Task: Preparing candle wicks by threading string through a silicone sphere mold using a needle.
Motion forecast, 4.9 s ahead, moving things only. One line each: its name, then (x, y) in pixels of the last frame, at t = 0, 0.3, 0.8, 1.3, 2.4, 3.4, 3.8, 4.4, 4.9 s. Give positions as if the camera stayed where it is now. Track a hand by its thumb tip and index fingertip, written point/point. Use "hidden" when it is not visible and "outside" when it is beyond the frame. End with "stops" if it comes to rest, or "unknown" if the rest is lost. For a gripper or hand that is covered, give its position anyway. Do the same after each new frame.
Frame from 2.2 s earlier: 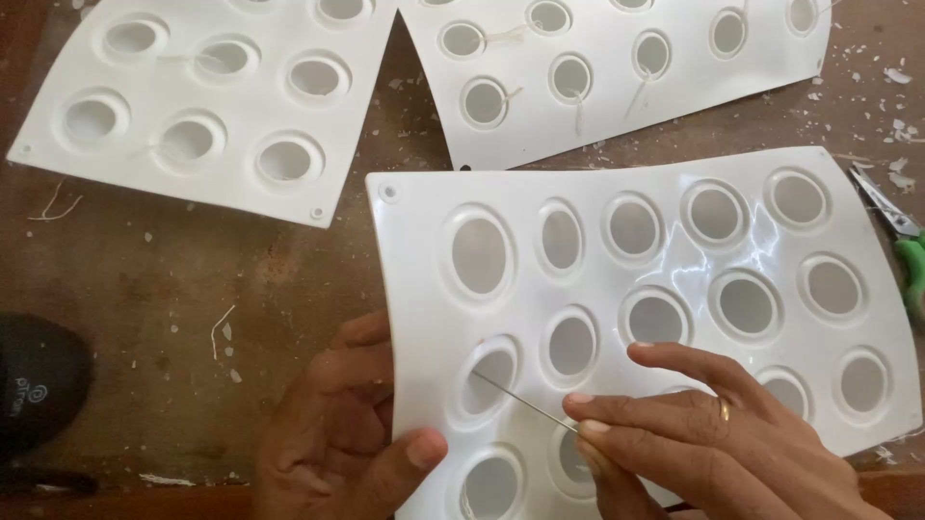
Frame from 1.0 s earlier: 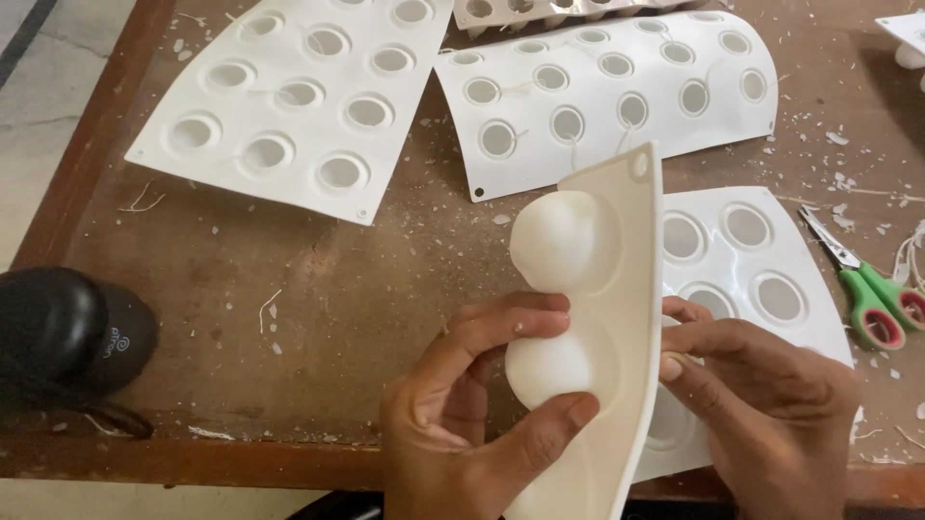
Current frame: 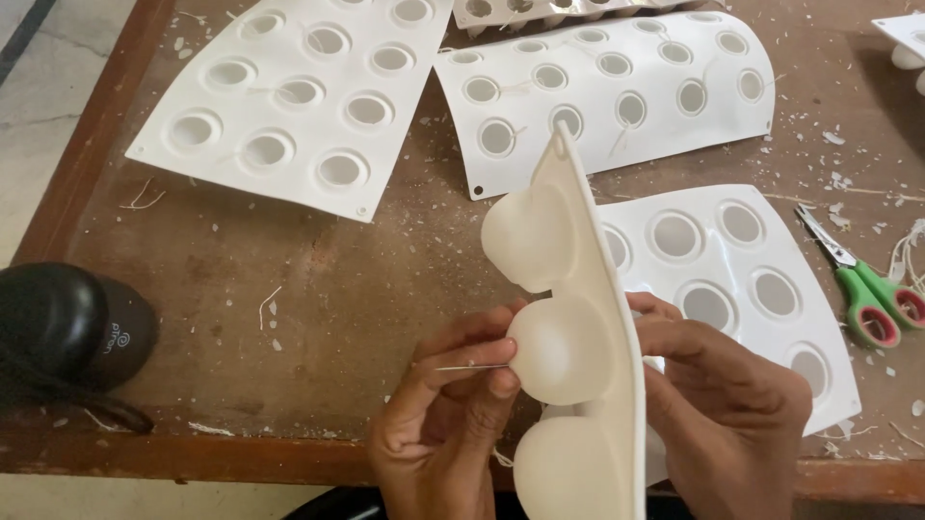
white silicone sphere mold: (643, 325) (636, 324) (636, 324) (641, 326) (640, 329) (657, 328) (665, 323) (663, 326) (658, 339)
long metal needle: (473, 367) (449, 376) (431, 383) (426, 377) (384, 383) (423, 290) (430, 290) (441, 291) (401, 313)
left hand: (509, 371)/(509, 359) (477, 370)/(482, 361) (438, 378)/(430, 368) (420, 373)/(423, 355) (445, 375)/(441, 360) (434, 330)/(465, 306) (460, 322)/(483, 290) (463, 336)/(480, 321) (448, 366)/(466, 355)
right hand: (621, 358)/(611, 333) (688, 368)/(692, 305) (578, 463)/(651, 323) (607, 423)/(652, 319) (603, 411)/(648, 304) (559, 429)/(562, 388) (561, 447)/(567, 433) (576, 426)/(565, 392) (571, 441)/(532, 420)

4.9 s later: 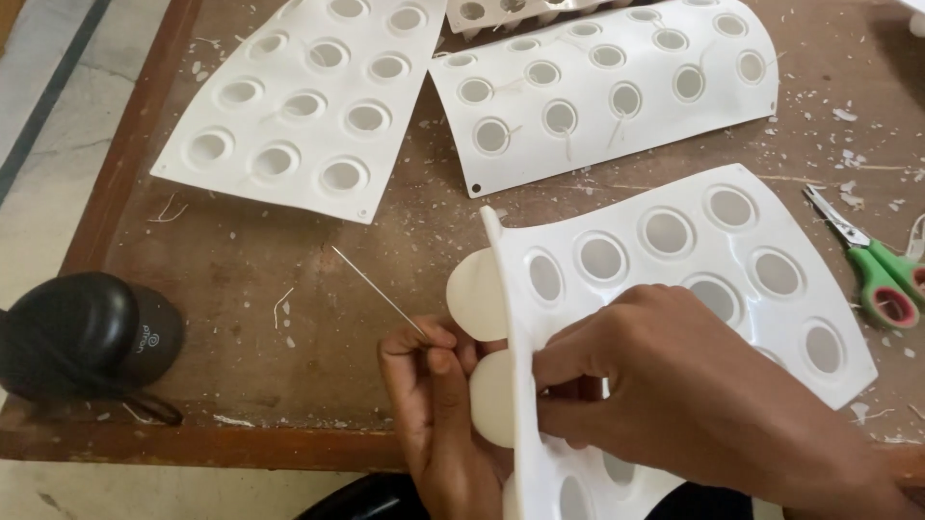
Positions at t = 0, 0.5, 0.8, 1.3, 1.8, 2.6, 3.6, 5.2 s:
white silicone sphere mold: (636, 318) (636, 309) (629, 312) (629, 313) (621, 316) (624, 322) (597, 323) (721, 304)
long metal needle: (387, 300) (373, 304) (345, 337) (333, 333) (326, 337) (323, 359) (300, 358) (533, 276)
white wick string: hidden (459, 371) (448, 369) (440, 352) (439, 355) (442, 352) (416, 373) (620, 292)
left hand: (431, 349)/(452, 339) (426, 343)/(437, 337) (408, 360)/(411, 345) (397, 344)/(397, 335) (387, 346)/(387, 337) (394, 350)/(387, 338) (363, 364)/(366, 352) (578, 283)/(583, 279)
right hand: (550, 419)/(515, 400) (548, 397)/(534, 382) (526, 386)/(528, 372) (525, 381)/(535, 363) (532, 378)/(531, 358) (549, 377)/(540, 345) (506, 365)/(497, 347) (794, 373)/(777, 338)

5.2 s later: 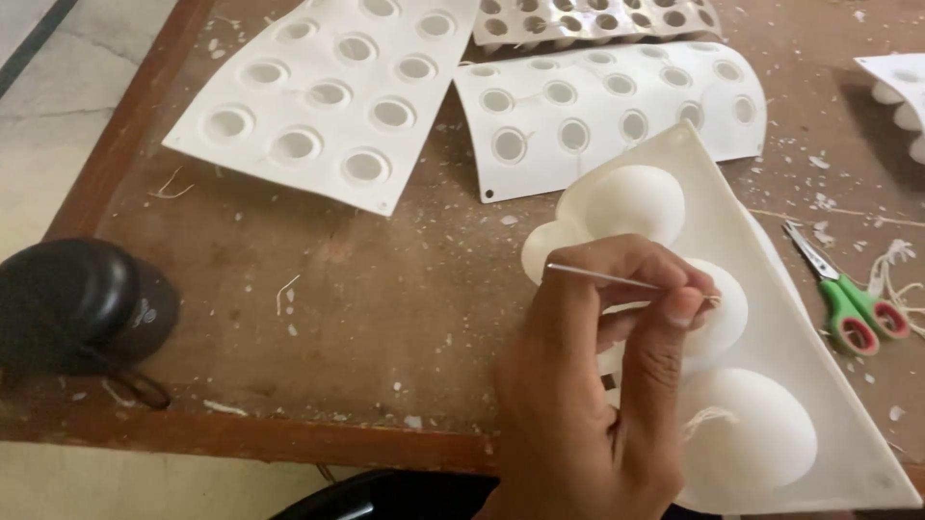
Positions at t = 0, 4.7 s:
white wick string: (711, 300) (699, 352)
left hand: (673, 288)/(666, 288) (676, 369)/(679, 356)

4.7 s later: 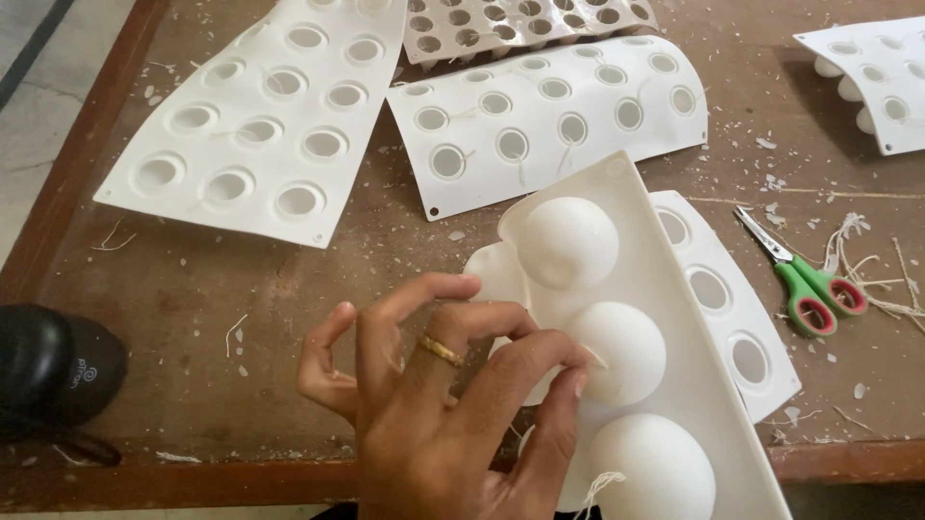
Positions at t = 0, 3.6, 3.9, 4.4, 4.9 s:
white silicone sphere mold: hidden (604, 342) (601, 348) (589, 355) (580, 355)
white wick string: (594, 358) (498, 402) (461, 406) (495, 398) (489, 392)
left hand: (577, 377)/(574, 365) (317, 400)/(334, 370) (397, 380)/(407, 407) (446, 392)/(408, 434) (426, 387)/(405, 423)

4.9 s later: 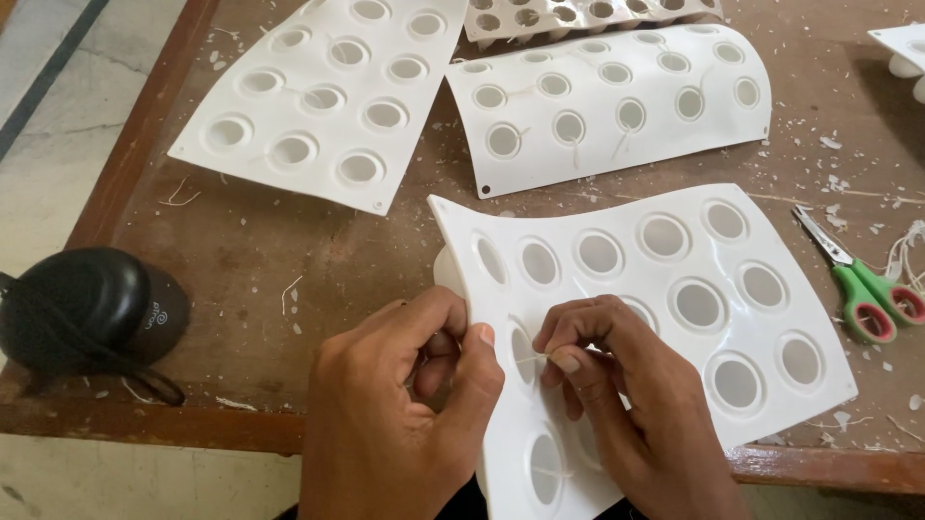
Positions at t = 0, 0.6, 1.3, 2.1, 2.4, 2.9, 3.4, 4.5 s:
white wick string: (530, 358) (539, 353) (532, 350) (524, 347) (487, 380) stops
white silicone mold with pointed cavities: (324, 98) (324, 98) (324, 98) (324, 98) (324, 98) (324, 98) (364, 69) (370, 62)
left hand: (483, 335)/(461, 368) (482, 335)/(460, 364) (597, 284)/(552, 312) (426, 325)/(432, 352) (341, 376)/(408, 347) (771, 493)/(773, 310) (358, 146)/(356, 133) (317, 111)/(320, 105)
right hand: (569, 351)/(557, 349) (576, 344)/(566, 345) (706, 474)/(689, 385) (595, 492)/(604, 448) (561, 467)/(580, 442) (715, 437)/(657, 391) (819, 292)/(790, 271) (791, 292)/(764, 273)

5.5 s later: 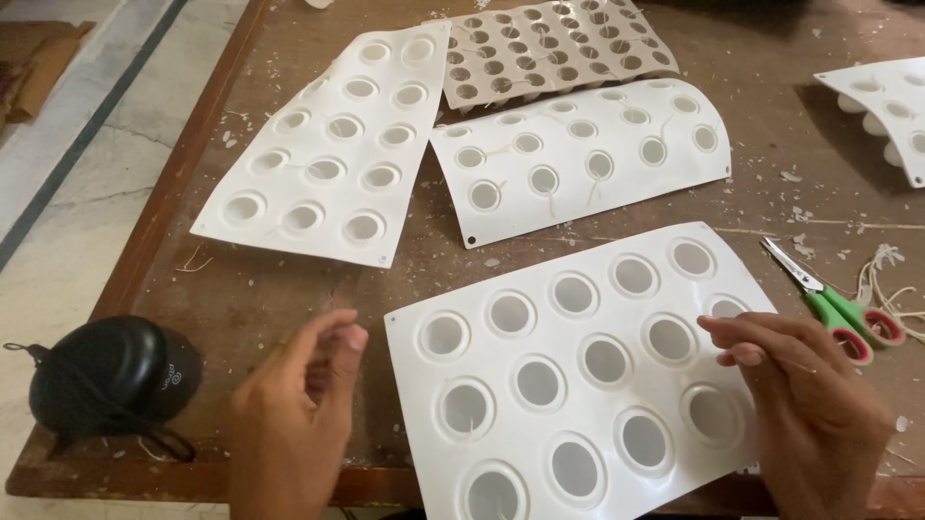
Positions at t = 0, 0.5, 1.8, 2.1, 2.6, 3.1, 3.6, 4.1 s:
white silicone sphere mold: (593, 368) (590, 369) (652, 372) (660, 370) (668, 372) (652, 376) stops
white wick string: (470, 426) (466, 422) (527, 389) (618, 422) (601, 391) (611, 382) stops
left hand: (355, 337)/(347, 326) (407, 356)/(386, 349) (705, 429)/(685, 395) (701, 431)/(690, 452) (679, 463)/(675, 443) (527, 482)/(538, 463) (581, 488)/(581, 469) (609, 474)/(601, 464)
right hand: (742, 338)/(724, 316) (765, 318)/(751, 321) (805, 345)/(767, 329) (894, 348)/(814, 334) (704, 351)/(669, 321) (706, 358)/(680, 338) (700, 353)/(677, 333) (693, 353)/(671, 329)

